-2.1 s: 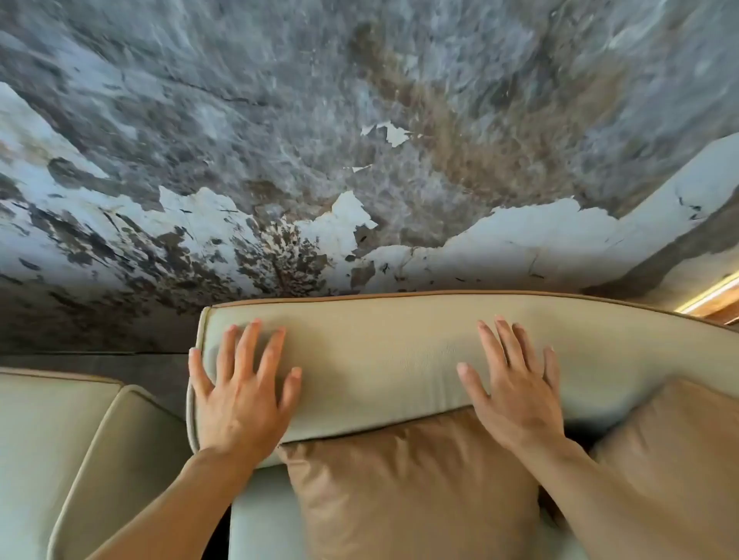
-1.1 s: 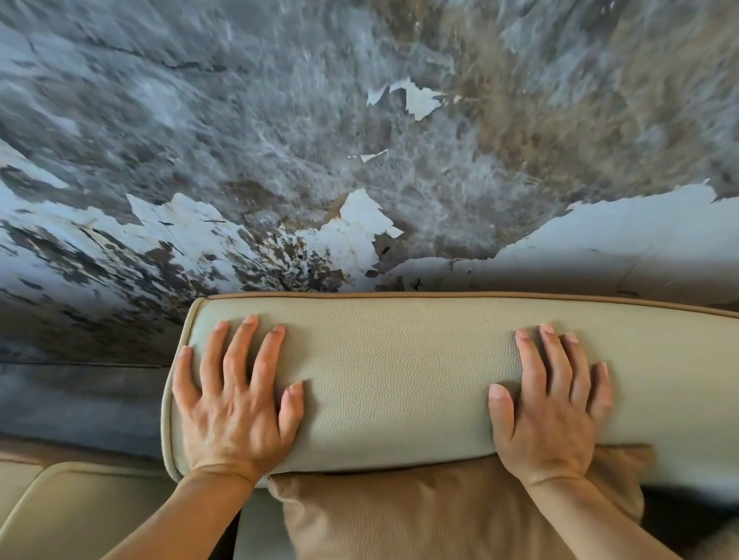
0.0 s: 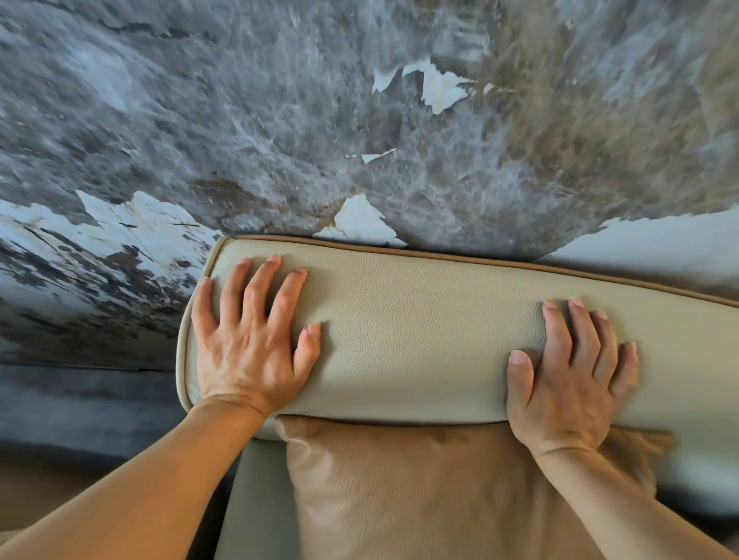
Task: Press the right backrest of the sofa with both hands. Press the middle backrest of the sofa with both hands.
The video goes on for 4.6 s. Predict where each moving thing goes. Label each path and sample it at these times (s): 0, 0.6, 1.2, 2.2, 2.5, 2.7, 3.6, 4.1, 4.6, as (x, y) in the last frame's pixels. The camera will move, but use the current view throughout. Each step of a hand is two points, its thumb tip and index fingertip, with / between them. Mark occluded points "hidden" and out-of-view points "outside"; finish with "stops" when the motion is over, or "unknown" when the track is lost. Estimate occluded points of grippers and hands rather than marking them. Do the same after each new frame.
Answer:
beige chaise sofa section with rounded seat: (462, 410) (474, 403) (551, 439) stops
left hand: (309, 318)/(290, 268) (312, 313)/(293, 265) (301, 357)/(287, 291) unknown
right hand: (524, 342)/(561, 304) (523, 338)/(558, 299) (508, 381)/(546, 338) unknown

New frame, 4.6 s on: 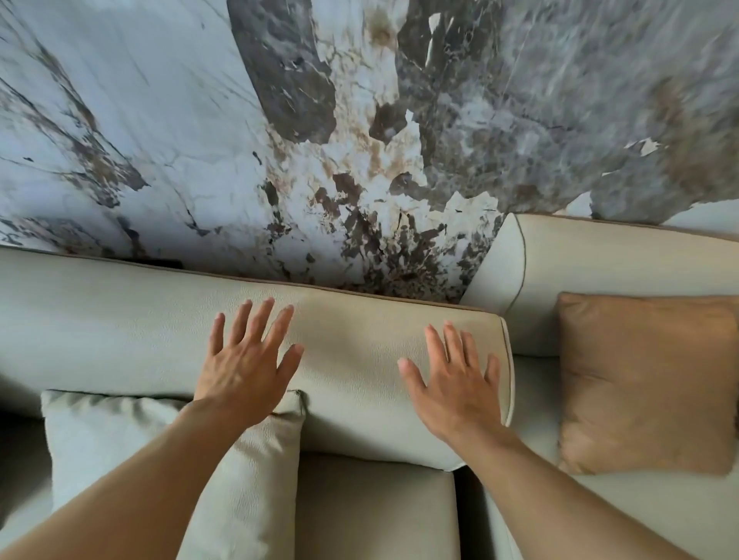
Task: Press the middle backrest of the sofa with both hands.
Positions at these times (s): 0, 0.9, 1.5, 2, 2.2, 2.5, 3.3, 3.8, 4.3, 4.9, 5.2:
beige sofa section with curved armrest: (231, 427) (282, 365) (295, 338) (305, 318) (302, 310) (300, 294) (282, 257) (274, 256) (160, 407) stops
left hand: (296, 338)/(285, 296) (299, 320)/(284, 290) (302, 298)/(286, 270) (305, 279)/(288, 253) (306, 272)/(289, 247) (307, 259)/(289, 236) (307, 235)/(289, 216) (308, 235)/(290, 216) (308, 232)/(292, 213) (289, 249)/(268, 235) (150, 236)/(138, 209)
right hand: (407, 355)/(431, 319) (392, 346)/(419, 316) (392, 319)/(416, 289) (391, 296)/(411, 270) (389, 287)/(408, 263) (387, 272)/(405, 248) (381, 240)/(398, 218) (381, 240)/(398, 218) (379, 243)/(394, 220) (384, 249)/(400, 229) (341, 231)/(379, 199)

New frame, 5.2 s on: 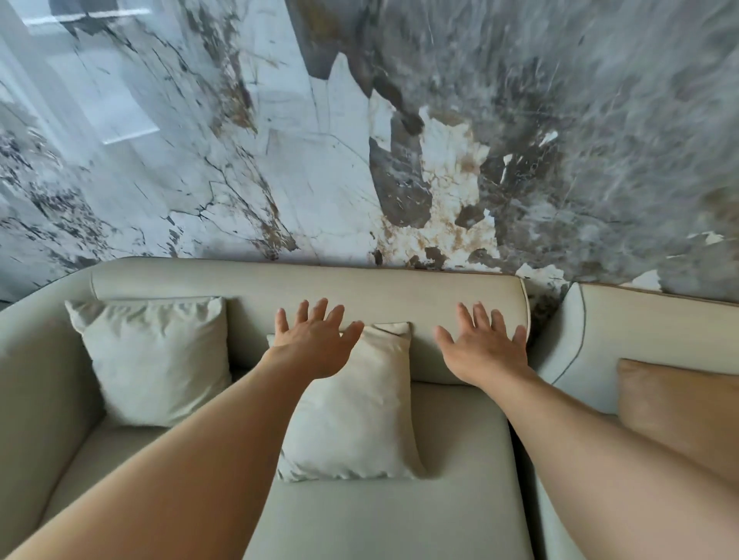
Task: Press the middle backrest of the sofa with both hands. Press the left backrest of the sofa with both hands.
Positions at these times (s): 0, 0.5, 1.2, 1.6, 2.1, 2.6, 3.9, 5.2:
beige sofa section with curved armrest: (271, 410) (271, 410) (271, 410) (271, 410) (271, 410) (271, 410) (253, 356) (261, 427)
left hand: (352, 323)/(336, 301) (52, 399)/(70, 345) outside outside outside (70, 293)/(78, 273) (109, 285)/(111, 265) (78, 292)/(90, 271)
right hand: (437, 324)/(459, 300) (209, 379)/(278, 322) outside/(33, 308) outside/(26, 273) (34, 271)/(91, 253) (128, 289)/(160, 273) (166, 283)/(186, 265) (136, 299)/(164, 289)

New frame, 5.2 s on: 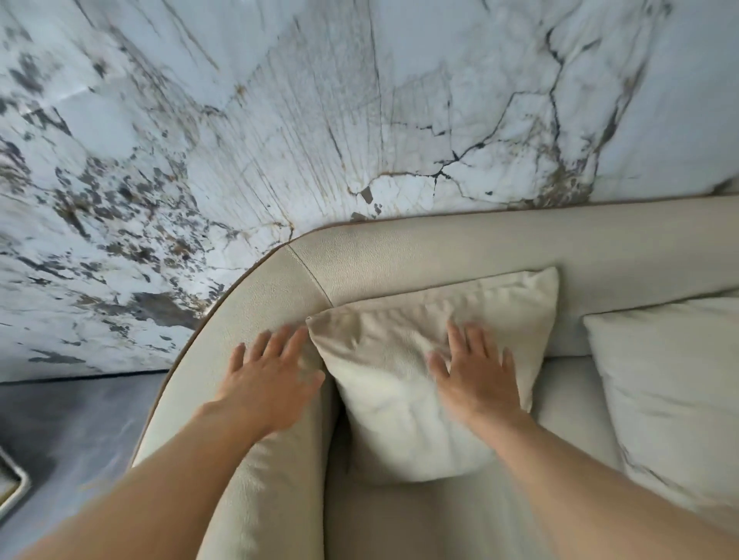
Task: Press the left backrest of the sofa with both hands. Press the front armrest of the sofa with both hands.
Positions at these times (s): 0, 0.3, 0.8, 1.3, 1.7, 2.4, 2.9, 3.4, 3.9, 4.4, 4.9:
beige sofa section with curved armrest: (520, 416) (520, 416) (520, 416) (520, 416) (520, 416) (520, 416) (409, 475) (422, 480) (452, 478) (472, 475) (474, 474)
left hand: (318, 371)/(302, 322) (309, 427)/(308, 353) (265, 427)/(304, 349) (236, 493)/(303, 400) (198, 397)/(260, 344) (176, 440)/(243, 407) (189, 438)/(247, 404) (207, 439)/(259, 404) (242, 436)/(291, 404) (267, 433)/(314, 402) (266, 435)/(316, 404)
right hand: (433, 353)/(453, 321) (417, 403)/(446, 364) (366, 469)/(439, 435) outside (256, 536)/(341, 556) outside outside outside outside outside outside

